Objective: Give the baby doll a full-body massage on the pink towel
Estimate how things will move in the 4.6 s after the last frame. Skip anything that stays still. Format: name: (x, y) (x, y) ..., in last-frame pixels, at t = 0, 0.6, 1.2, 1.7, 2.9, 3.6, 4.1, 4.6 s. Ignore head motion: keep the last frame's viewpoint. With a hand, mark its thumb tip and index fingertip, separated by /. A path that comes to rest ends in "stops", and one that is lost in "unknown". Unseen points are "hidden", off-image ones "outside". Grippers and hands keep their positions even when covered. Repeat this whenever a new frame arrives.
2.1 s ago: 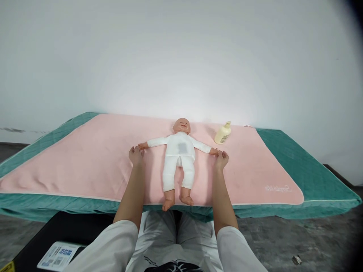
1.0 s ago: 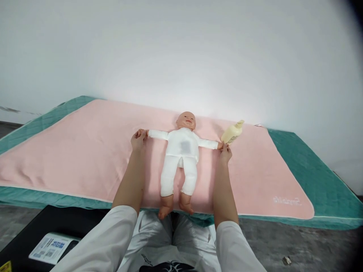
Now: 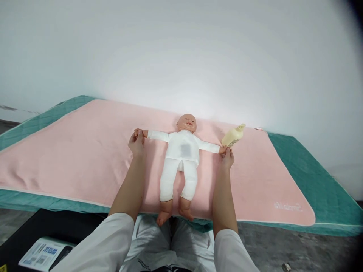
left hand: (141, 130)/(140, 131) (176, 151)/(177, 147) (180, 156)/(186, 156) (168, 145)/(167, 139) (140, 135)/(139, 135) (177, 152)/(180, 149) (180, 156)/(185, 156) (178, 155)/(183, 154)
right hand: (228, 147)/(227, 147) (199, 158)/(197, 151) (192, 162)/(186, 156) (200, 158)/(199, 150) (228, 150)/(228, 148) (196, 159)/(193, 154) (189, 166)/(187, 157) (191, 164)/(190, 156)

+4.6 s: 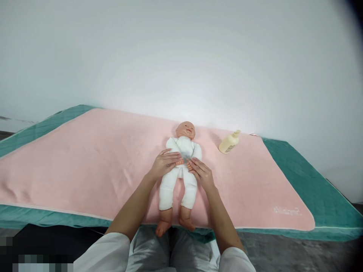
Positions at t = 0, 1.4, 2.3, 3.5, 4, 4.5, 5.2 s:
left hand: (178, 161)/(182, 160) (140, 145)/(138, 144) (140, 143)/(139, 143) (179, 164)/(182, 160) (179, 164)/(181, 159) (166, 152)/(160, 145) unknown
right hand: (191, 170)/(189, 163) (222, 157)/(221, 157) (223, 156)/(222, 156) (191, 171)/(189, 164) (191, 169)/(192, 162) (212, 159)/(215, 153) (222, 157)/(224, 157)

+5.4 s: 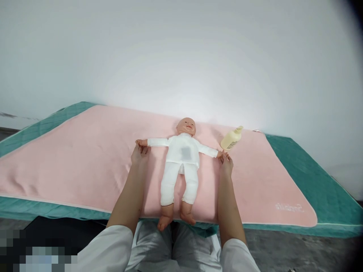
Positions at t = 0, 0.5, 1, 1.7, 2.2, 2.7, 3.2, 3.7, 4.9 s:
left hand: (138, 143)/(140, 143) (138, 144)/(140, 143) (151, 139)/(144, 135) (178, 160)/(177, 150) (181, 165)/(183, 156) (180, 162)/(181, 155) (166, 146)/(162, 140) (136, 141)/(141, 140) (156, 142)/(151, 136)
right hand: (223, 154)/(224, 153) (224, 155)/(224, 154) (222, 153)/(227, 151) (197, 163)/(194, 159) (193, 168)/(189, 163) (193, 166)/(191, 161) (220, 154)/(220, 150) (228, 155)/(224, 153) (225, 154)/(226, 151)

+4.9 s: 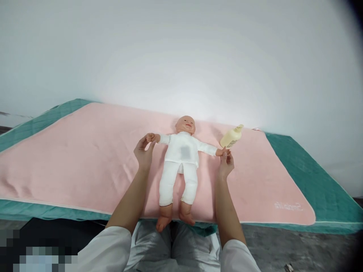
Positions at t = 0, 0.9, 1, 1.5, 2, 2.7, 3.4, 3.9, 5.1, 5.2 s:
left hand: (155, 141)/(149, 135) (178, 162)/(183, 153) (178, 162)/(183, 154) (179, 160)/(182, 151) (162, 144)/(162, 137) (131, 145)/(139, 141) (136, 141)/(140, 141) (160, 143)/(155, 136) (179, 163)/(181, 154) (179, 162)/(179, 153)
right hand: (225, 153)/(226, 151) (192, 165)/(191, 159) (191, 165)/(190, 160) (191, 164)/(191, 158) (216, 154)/(217, 148) (227, 154)/(225, 152) (225, 154)/(225, 152) (215, 154)/(221, 149) (193, 166)/(189, 159) (194, 164)/(192, 158)

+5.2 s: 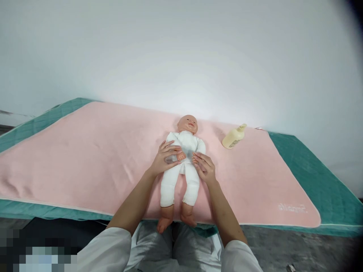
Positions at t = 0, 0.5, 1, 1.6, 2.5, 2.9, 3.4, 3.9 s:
left hand: (181, 162)/(181, 153) (153, 140)/(154, 135) (133, 142)/(140, 141) (130, 144)/(140, 142) (168, 148)/(164, 141) (179, 159)/(180, 151) (181, 162)/(184, 155) (180, 159)/(181, 151)
right hand: (196, 165)/(194, 158) (221, 155)/(221, 148) (231, 156)/(228, 153) (230, 155)/(226, 154) (212, 157)/(217, 151) (197, 165)/(196, 158) (194, 167)/(190, 161) (196, 164)/(194, 158)

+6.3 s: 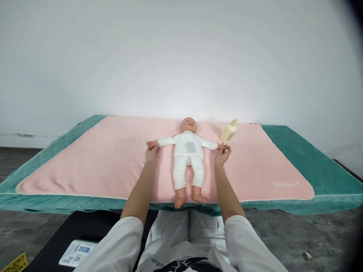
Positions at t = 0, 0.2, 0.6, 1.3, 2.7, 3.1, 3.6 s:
left hand: (157, 145)/(155, 144) (157, 145)/(155, 143) (158, 144)/(156, 142) (162, 137)/(149, 134) (173, 131)/(169, 128) (172, 129)/(169, 125) (165, 123)/(162, 122)
right hand: (222, 147)/(228, 145) (222, 147)/(230, 146) (220, 146)/(227, 144) (209, 140)/(219, 134) (202, 133)/(204, 130) (204, 129)/(205, 127) (214, 126)/(217, 124)

